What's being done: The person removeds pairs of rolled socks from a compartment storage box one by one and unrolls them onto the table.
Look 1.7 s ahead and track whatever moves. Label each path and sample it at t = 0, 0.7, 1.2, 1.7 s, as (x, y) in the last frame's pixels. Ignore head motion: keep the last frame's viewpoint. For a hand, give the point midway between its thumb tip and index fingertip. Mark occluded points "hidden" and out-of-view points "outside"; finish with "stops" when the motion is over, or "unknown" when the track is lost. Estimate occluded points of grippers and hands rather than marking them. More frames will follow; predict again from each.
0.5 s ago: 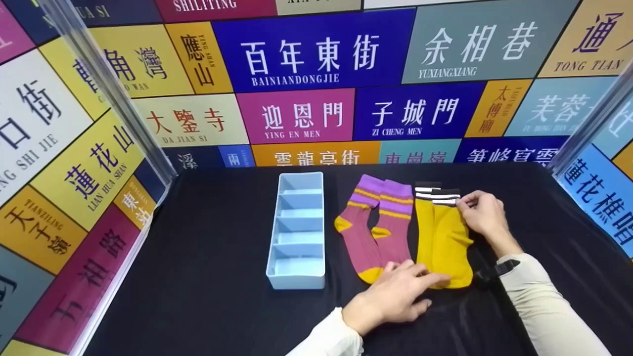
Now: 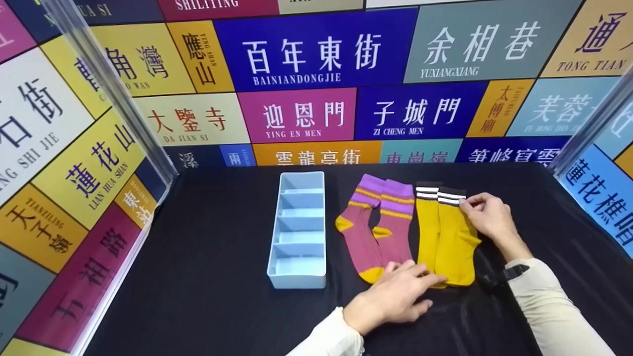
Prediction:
yellow sock with black-and-white striped cuff: (456, 241) (473, 245) (471, 245) (469, 239)
right hand: (468, 199) (483, 219) (469, 207) (475, 201)

